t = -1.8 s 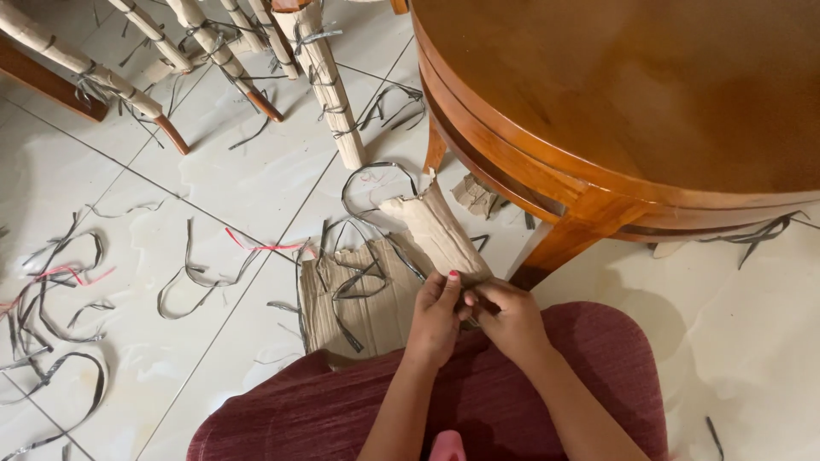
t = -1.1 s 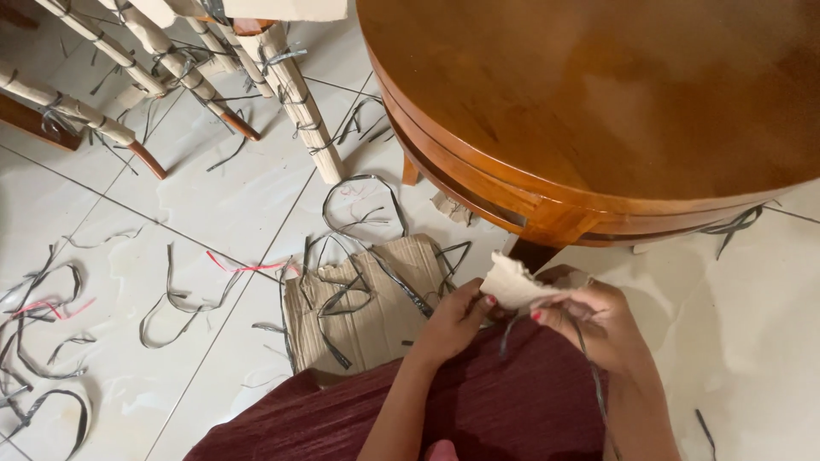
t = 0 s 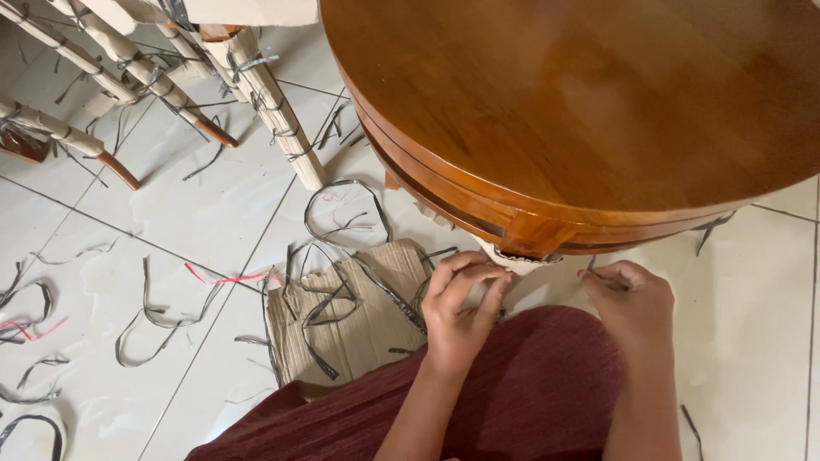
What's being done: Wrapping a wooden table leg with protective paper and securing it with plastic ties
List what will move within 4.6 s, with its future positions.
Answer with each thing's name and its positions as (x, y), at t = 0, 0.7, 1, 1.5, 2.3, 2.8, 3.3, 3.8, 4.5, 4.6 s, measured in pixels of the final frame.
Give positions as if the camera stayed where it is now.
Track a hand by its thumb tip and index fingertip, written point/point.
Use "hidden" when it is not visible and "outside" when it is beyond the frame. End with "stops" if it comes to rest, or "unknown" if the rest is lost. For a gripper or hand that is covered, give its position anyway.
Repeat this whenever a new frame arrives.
dark gray plastic tie: (587, 268) (563, 293) (561, 284) (532, 261) (512, 265) (552, 273) (554, 276) (538, 281) (540, 274) (543, 272)
left hand: (508, 276)/(501, 271) (515, 269)/(488, 265) (496, 264)/(487, 267) (492, 245)/(484, 229) (507, 277)/(495, 274) (535, 277)/(534, 279) (528, 278)/(542, 282) (535, 289)/(541, 292) stops
right hand: (583, 277)/(582, 279) (563, 262)/(568, 255) (556, 259)/(552, 254) (563, 267)/(547, 243) (528, 263)/(549, 267) (570, 277)/(565, 278) (568, 296)/(570, 275) (544, 281)/(541, 271) (534, 278)/(535, 270) (537, 276)/(538, 271)

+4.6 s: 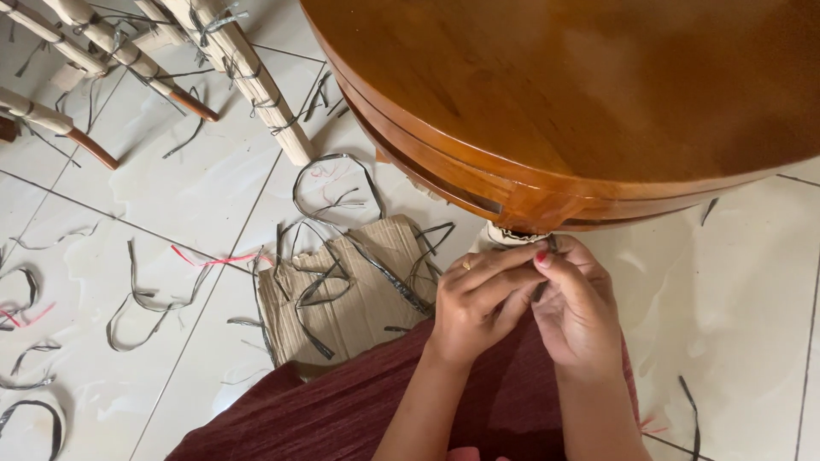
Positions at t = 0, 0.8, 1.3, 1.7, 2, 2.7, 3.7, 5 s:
dark gray plastic tie: (543, 251) (532, 252) (547, 255) (544, 260) (531, 263) (534, 249) (537, 252) (520, 247)
left hand: (538, 275)/(543, 279) (505, 253)/(506, 261) (531, 253)/(532, 248) (530, 251)/(540, 259) (527, 256)/(536, 258) (523, 253)/(511, 234) (535, 269)/(476, 242) (449, 284)/(451, 271)
right hand: (536, 255)/(538, 249) (580, 254)/(570, 249) (575, 270)/(591, 274) (536, 262)/(542, 265) (542, 250)/(542, 254) (556, 243)/(541, 249) (545, 260)/(546, 252) (447, 328)/(450, 327)

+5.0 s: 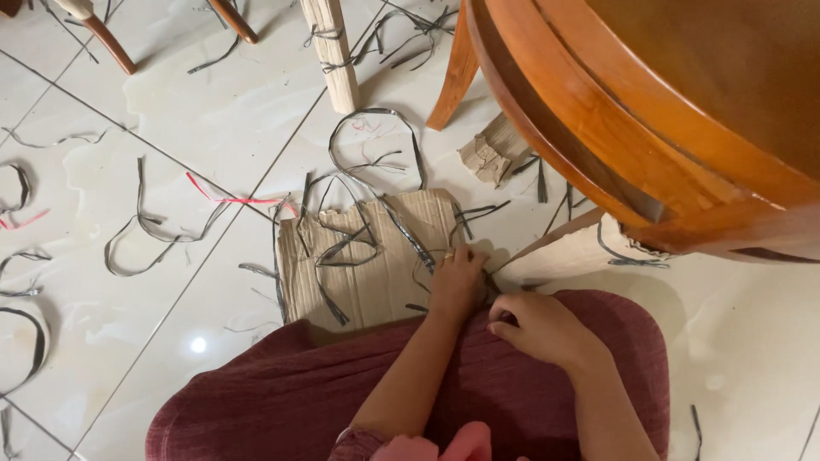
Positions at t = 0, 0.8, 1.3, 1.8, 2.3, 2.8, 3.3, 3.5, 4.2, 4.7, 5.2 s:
dark gray plastic tie: (487, 282) (484, 293) (547, 300) (527, 263) (514, 268) (578, 289) (570, 287) (569, 277) (555, 276) (561, 284) (579, 271)
left hand: (479, 272)/(484, 259) (487, 293)/(487, 284) (511, 296)/(515, 286) (541, 245)/(546, 223) (550, 272)/(554, 265) (583, 289)/(593, 284) (583, 282)/(596, 284) (577, 276)/(581, 274) (544, 270)/(539, 256) (559, 289)/(554, 293) (602, 295)/(599, 297)
right hand: (491, 323)/(489, 321) (510, 319)/(501, 280) (599, 319)/(593, 318) (605, 253)/(600, 254) (612, 261)/(613, 257) (587, 312)/(582, 303) (602, 300)/(596, 293) (600, 288)/(594, 290) (586, 288)/(582, 286) (594, 292)/(599, 292) (606, 260)/(619, 262)

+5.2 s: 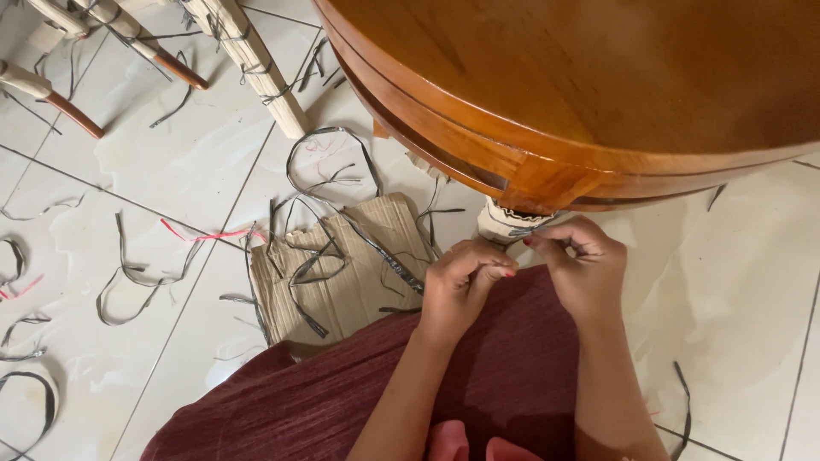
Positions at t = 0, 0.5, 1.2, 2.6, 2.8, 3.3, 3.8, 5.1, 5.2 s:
dark gray plastic tie: (296, 282) (296, 282) (296, 282) (296, 282) (296, 282) (296, 282) (296, 282) (306, 281) (320, 278)
left hand: (517, 267)/(515, 270) (519, 255)/(517, 251) (507, 262)/(515, 258) (513, 267)/(471, 241) (512, 261)/(477, 240) (477, 251)/(449, 239) (412, 350)/(393, 365) (413, 384)/(416, 386) (418, 363)/(413, 373)
right hand: (528, 233)/(538, 233) (525, 269)/(531, 258) (540, 247)/(536, 245) (513, 247)/(511, 244) (518, 254)/(517, 246) (537, 245)/(550, 228) (449, 326)/(452, 315) (336, 280)/(339, 277) (337, 262)/(350, 250)

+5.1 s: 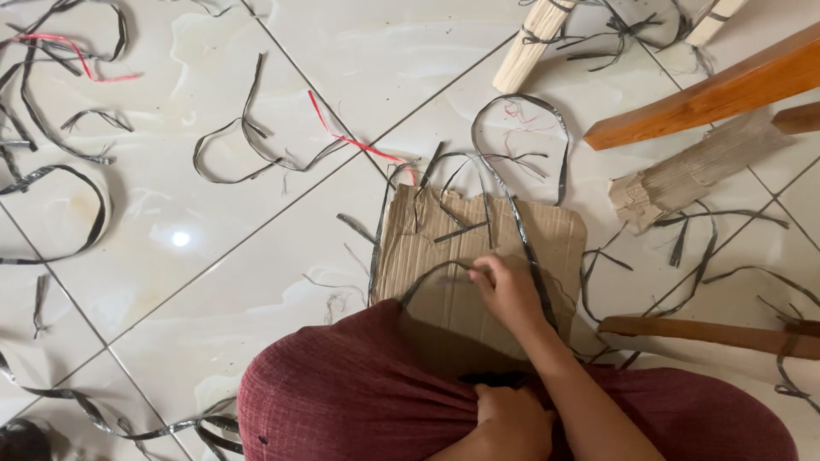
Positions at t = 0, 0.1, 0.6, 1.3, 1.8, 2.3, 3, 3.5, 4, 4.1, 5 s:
dark gray plastic tie: (461, 265) (470, 267) (483, 310) (614, 386) (748, 445) outside (695, 372) (712, 382) (717, 355) (727, 351) (740, 374)
left hand: (542, 438)/(524, 431) (552, 417)/(522, 414) (527, 380)/(497, 357) (626, 435)/(603, 442) (658, 390)/(663, 389) (706, 342)/(718, 316) (681, 307)/(674, 307) (670, 360)/(663, 356) (688, 330)/(673, 341) (695, 325)/(682, 333) (692, 350)/(678, 328)
right hand: (473, 273)/(474, 270) (481, 254)/(492, 246) (496, 313)/(497, 322) (607, 411)/(594, 349) (751, 426)/(735, 423) (791, 382)/(807, 382) (723, 358)/(726, 379) (675, 374)/(668, 377) (672, 333)/(670, 335) (681, 329)/(677, 332) (701, 363)/(700, 350)

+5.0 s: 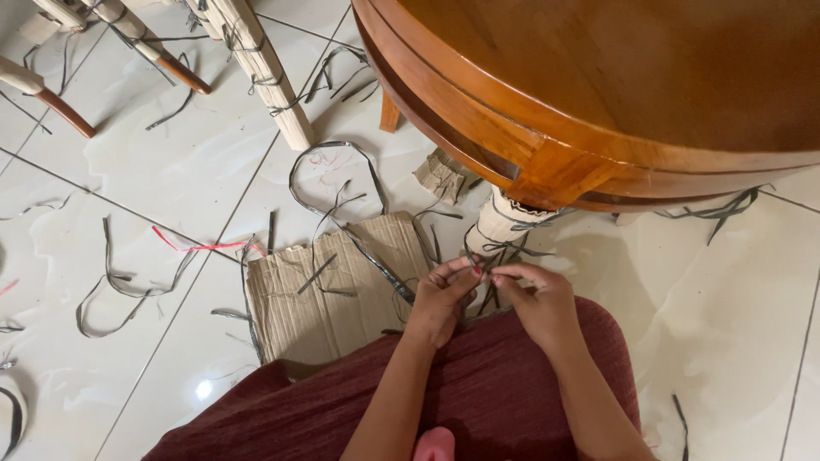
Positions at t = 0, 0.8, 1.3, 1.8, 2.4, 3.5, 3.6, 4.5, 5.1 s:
left hand: (482, 271)/(479, 257) (484, 275)/(482, 267) (489, 275)/(487, 265) (473, 271)/(477, 271) (468, 265)/(477, 284) (456, 249)/(467, 267) (452, 241)/(465, 256) (496, 272)/(495, 261) (480, 261)/(488, 259)
right hand: (494, 277)/(491, 267) (478, 265)/(490, 262) (492, 266)/(481, 257) (495, 278)/(495, 276) (512, 286)/(516, 294) (533, 294)/(540, 306) (535, 279)/(541, 290) (480, 300)/(482, 303) (502, 264)/(494, 258)

